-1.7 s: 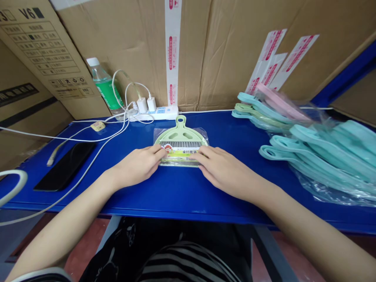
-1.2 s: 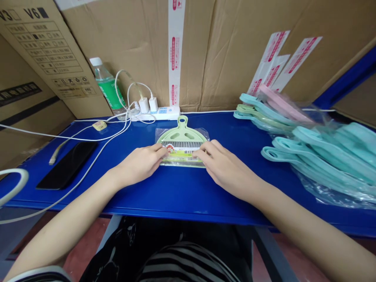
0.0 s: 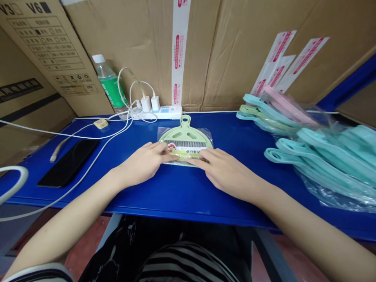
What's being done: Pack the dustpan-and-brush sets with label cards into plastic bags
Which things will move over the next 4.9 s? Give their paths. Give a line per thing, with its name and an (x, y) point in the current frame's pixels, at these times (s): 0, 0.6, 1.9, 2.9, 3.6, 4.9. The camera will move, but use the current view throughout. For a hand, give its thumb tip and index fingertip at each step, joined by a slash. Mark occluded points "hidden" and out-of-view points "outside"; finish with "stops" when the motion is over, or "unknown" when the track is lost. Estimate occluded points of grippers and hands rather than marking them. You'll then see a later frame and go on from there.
left hand: (158, 158)/(176, 159) (159, 158)/(173, 159) (160, 159)/(174, 158) (159, 160)/(174, 158) (159, 160)/(174, 158) (166, 160)/(171, 160)
right hand: (204, 164)/(186, 162) (203, 165)/(186, 163) (202, 168)/(190, 165) (203, 169)/(190, 165) (203, 170)/(191, 166) (194, 171)/(182, 161)

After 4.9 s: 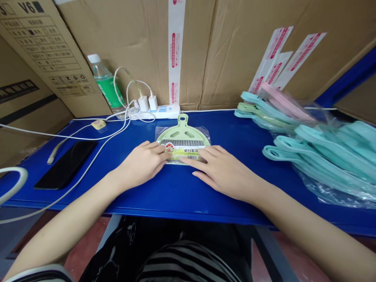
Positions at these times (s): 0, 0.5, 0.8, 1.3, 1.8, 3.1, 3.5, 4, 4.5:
left hand: (164, 160)/(169, 159) (161, 158)/(171, 156) (151, 153)/(162, 154) (158, 153)/(153, 159) stops
right hand: (192, 170)/(180, 160) (197, 166)/(188, 161) (208, 159)/(203, 164) (208, 158)/(209, 161) stops

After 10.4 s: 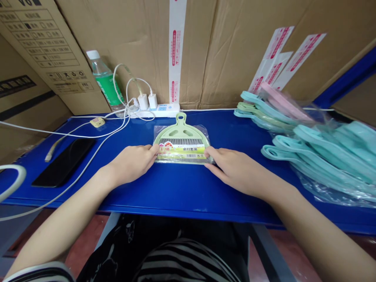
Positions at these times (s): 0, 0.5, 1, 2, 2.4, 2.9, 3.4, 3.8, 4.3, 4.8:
left hand: (155, 156)/(151, 158) (153, 152)/(156, 150) (149, 147)/(151, 148) (164, 152)/(164, 150) (158, 162)/(165, 157) (156, 164)/(162, 159) (156, 164)/(161, 160) (155, 164)/(161, 159) (153, 163)/(159, 159) (152, 163)/(159, 159)
right hand: (207, 162)/(205, 161) (212, 156)/(208, 161) (214, 155)/(205, 145) (208, 147)/(193, 137) (205, 150)/(192, 142) (200, 154)/(192, 147) (200, 155)/(191, 148) (199, 155)/(192, 150) (196, 160)/(190, 154) (197, 159)/(190, 154)

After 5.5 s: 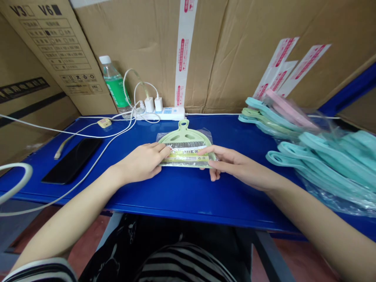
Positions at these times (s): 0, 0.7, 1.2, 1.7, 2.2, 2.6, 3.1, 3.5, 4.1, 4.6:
green dustpan-and-brush set in clear bag with label card: (184, 145) (184, 147) (185, 147) (185, 147) (186, 148) (186, 148) (186, 147) (181, 151) (178, 149) (153, 137)
left hand: (158, 164)/(164, 161) (157, 164)/(164, 159) (157, 164)/(165, 157) (157, 163)/(166, 157) (156, 161)/(163, 159) (156, 161)/(163, 159) (162, 163)/(166, 161) (163, 166)/(166, 169) (168, 164)/(168, 167) (147, 150)/(150, 155)
right hand: (203, 162)/(194, 157) (204, 167)/(193, 161) (204, 170)/(192, 162) (204, 170)/(192, 161) (204, 173)/(192, 163) (203, 172)/(192, 163) (210, 166)/(199, 158) (205, 175)/(188, 160) (205, 173)/(185, 156) (204, 171)/(186, 157)

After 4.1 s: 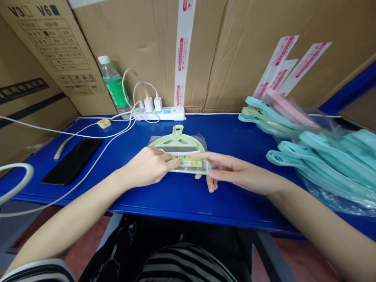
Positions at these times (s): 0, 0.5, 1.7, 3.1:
green dustpan-and-brush set in clear bag with label card: (177, 150) (152, 137) (168, 135) (155, 131)
left hand: (167, 164)/(168, 167) (147, 150)/(150, 155) (167, 151)/(167, 162) (154, 147)/(162, 143)
right hand: (205, 173)/(185, 156) (204, 171)/(186, 157) (185, 155)/(179, 155) (172, 161)/(165, 141)

